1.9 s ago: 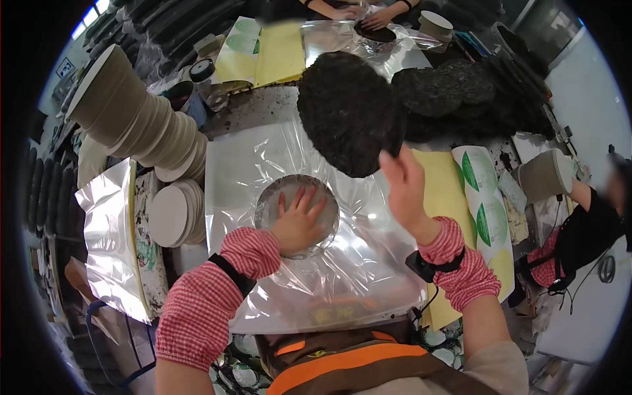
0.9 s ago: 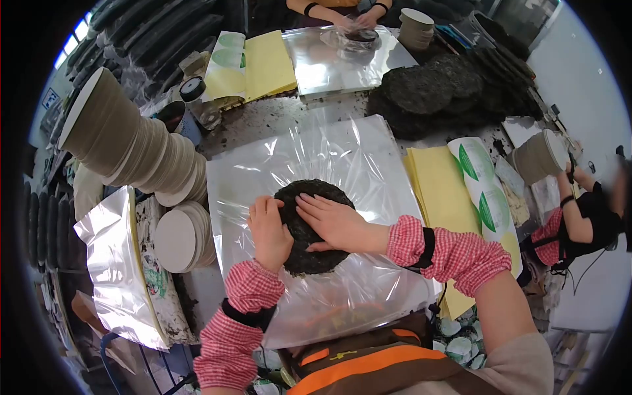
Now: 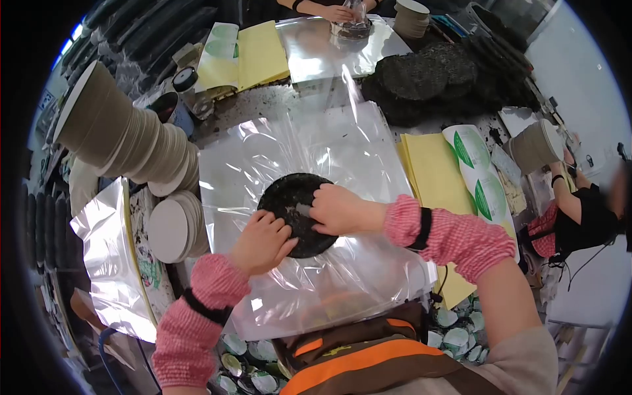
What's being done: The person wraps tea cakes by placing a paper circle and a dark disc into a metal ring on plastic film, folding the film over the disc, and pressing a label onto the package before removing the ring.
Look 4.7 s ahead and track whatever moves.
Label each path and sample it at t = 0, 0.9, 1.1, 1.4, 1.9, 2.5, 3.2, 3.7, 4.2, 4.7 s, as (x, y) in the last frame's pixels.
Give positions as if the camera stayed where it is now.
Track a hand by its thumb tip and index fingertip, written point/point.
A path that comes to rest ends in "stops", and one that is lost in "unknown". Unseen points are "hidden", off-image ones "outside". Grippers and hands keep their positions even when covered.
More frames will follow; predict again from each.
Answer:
metal ring mold: (299, 216) (299, 216) (299, 216) (299, 216) (299, 216) (299, 216) (299, 216) (299, 216) (299, 216) (359, 257)
clear plastic film sheet: (306, 215) (305, 221) (302, 202) (292, 191) (302, 208) (303, 218) stops
round green label: hidden hidden hidden hidden hidden hidden (509, 200) (303, 221) stops
left hand: (295, 244)/(285, 236) (306, 273)/(284, 242) (310, 244)/(293, 221) (276, 220)/(237, 187) (298, 220)/(274, 193) (310, 233)/(301, 203) (308, 231)/(299, 204) (320, 237)/(314, 213) (268, 226)/(254, 204) (347, 280)/(353, 262)
right hand: (316, 231)/(322, 218) (351, 238)/(354, 200) (323, 244)/(340, 184) (300, 217)/(291, 197) (328, 168)/(304, 171) (334, 210)/(335, 204) (519, 221)/(520, 220) (329, 259)/(323, 207) (289, 258)/(273, 210) (302, 238)/(301, 188)

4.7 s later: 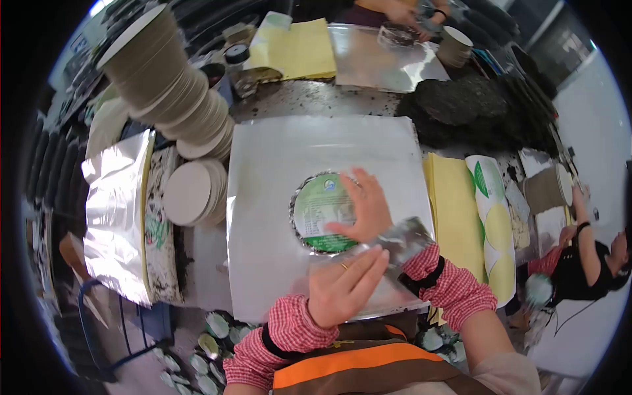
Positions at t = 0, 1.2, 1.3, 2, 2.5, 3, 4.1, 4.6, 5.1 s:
metal ring mold: (380, 252) (320, 257) (321, 256) (309, 294) (327, 206) stops
dark tea disc: hidden hidden hidden hidden hidden (449, 101) (446, 128) (414, 155) (408, 136)
clear plastic film sheet: hidden (310, 219) (314, 219) (327, 221) (331, 209) stops
grey paper circle: hidden hidden hidden (188, 193) (188, 193) (188, 192) (192, 191) (339, 192) (326, 209)
left hand: (369, 269)/(382, 250) (259, 294)/(255, 291) (253, 309)/(250, 304) (251, 303)/(249, 296) (243, 261)/(239, 253) (203, 214)/(192, 194) (203, 213)/(191, 193) (319, 228)/(331, 212) (344, 234)/(353, 200)
right hand: (326, 226)/(336, 179) (353, 289)/(348, 258) (348, 292)/(348, 268) (347, 315)/(350, 298) (352, 276)/(354, 249) (460, 133)/(459, 114) (451, 172)/(454, 150) (438, 172)/(430, 162) (436, 157)/(427, 144)

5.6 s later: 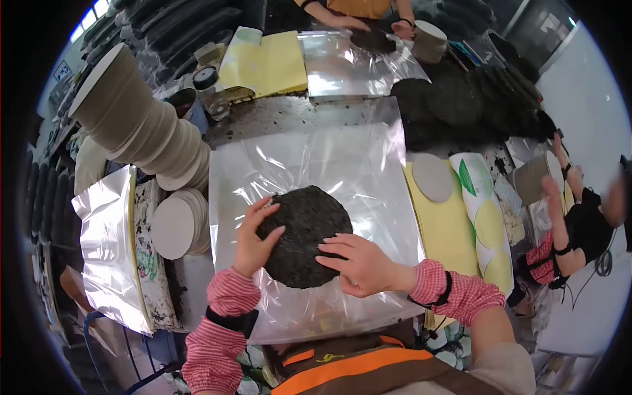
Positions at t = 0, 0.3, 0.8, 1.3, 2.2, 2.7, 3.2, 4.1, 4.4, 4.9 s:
clear plastic film sheet: (311, 232) (311, 232) (311, 232) (311, 232) (311, 232) (322, 224) (325, 222) (313, 231) (320, 237) (315, 239)
left hand: (277, 225)/(273, 202) (281, 217)/(282, 199) (294, 237)/(293, 207) (296, 247)/(294, 230) (205, 264)/(194, 237) (321, 276)/(301, 250) (311, 252)/(298, 238) (311, 241)/(305, 227) (317, 248)/(308, 217) (333, 259)/(324, 220)
right hand: (339, 265)/(325, 257) (312, 229)/(314, 223) (312, 254)/(304, 203) (314, 249)/(311, 223) (300, 256)/(294, 201) (387, 208)/(407, 185) (344, 257)/(365, 208) (333, 226)/(317, 225) (317, 244)/(317, 230) (330, 238)/(332, 234)

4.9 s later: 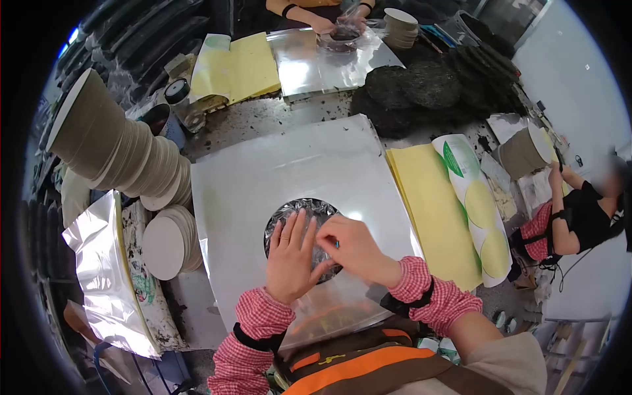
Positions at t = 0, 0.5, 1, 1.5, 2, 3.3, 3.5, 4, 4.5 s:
metal ring mold: (305, 241) (305, 241) (305, 241) (305, 241) (305, 241) (317, 237) (366, 268) (299, 304) (296, 282)
clear plastic film sheet: hidden hidden hidden hidden hidden hidden hidden (308, 221) (298, 236)
round green label: (457, 161) (457, 161) (460, 156) (457, 157) (456, 156) (307, 233) (304, 234) hidden hidden
left hand: (325, 259)/(312, 221) (327, 255)/(311, 217) (326, 254)/(311, 219) (326, 253)/(312, 218) (327, 252)/(310, 217) (285, 254)/(281, 236) (358, 290)/(370, 278) (261, 297)/(260, 286) (254, 341)/(251, 334)
right hand: (320, 239)/(322, 234) (447, 170)/(451, 164) (452, 158)/(456, 159) (460, 146)/(460, 154) (459, 146)/(466, 149) (289, 264)/(277, 223) (298, 248)/(298, 206) (314, 315)/(304, 290) (329, 309)/(333, 291)

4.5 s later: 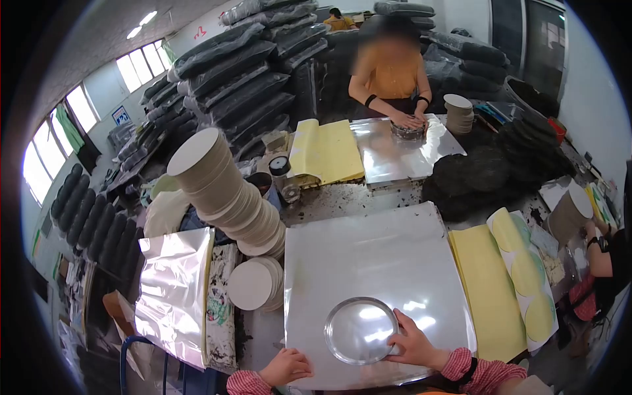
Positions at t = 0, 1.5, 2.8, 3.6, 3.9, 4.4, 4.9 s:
metal ring mold: (361, 331) (370, 289) stops
dark tea disc: hidden hidden (414, 208) (366, 286) stops
grey paper circle: (250, 284) (250, 284) (370, 283) hidden hidden hidden hidden
left hand: (308, 375)/(308, 369) (316, 366)/(317, 360) (379, 306)/(383, 281) (348, 282)/(341, 257) (349, 282)/(349, 263) (358, 297)/(355, 274) (352, 309)/(348, 300)
right hand: (383, 357)/(390, 342) (385, 324)/(384, 309) (437, 224)/(433, 216) (368, 288)/(366, 280) (366, 305)/(365, 277) (372, 300)/(366, 269) (386, 306)/(391, 294)

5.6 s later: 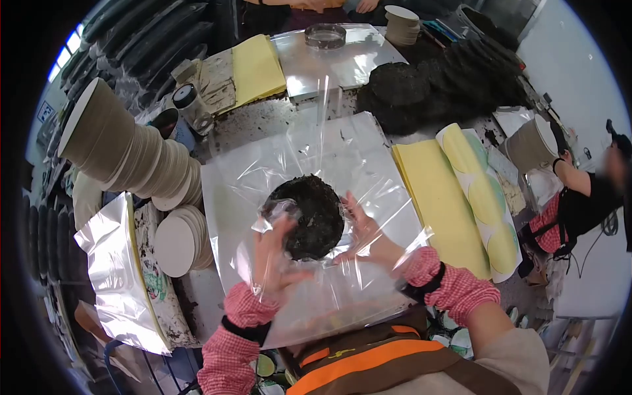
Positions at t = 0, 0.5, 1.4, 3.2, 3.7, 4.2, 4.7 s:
metal ring mold: (303, 220) (303, 220) (303, 220) (303, 220) (303, 220) (305, 219) (347, 231)
clear plastic film sheet: (311, 222) (294, 203) (303, 220) (304, 218) stops
round green label: hidden hidden hidden (550, 263) (300, 215) (302, 219) (306, 220)
left hand: (305, 259)/(284, 221) (288, 219)/(258, 183) (319, 232)/(305, 199) (320, 233)/(309, 195) (323, 240)/(325, 215) (270, 228)/(266, 214) (333, 237)/(341, 218)
right hand: (339, 254)/(350, 196) (315, 218)/(297, 195) (322, 224)/(316, 214) (549, 270)/(549, 262) (315, 253)/(311, 200) (291, 253)/(271, 218) (300, 248)/(288, 208)

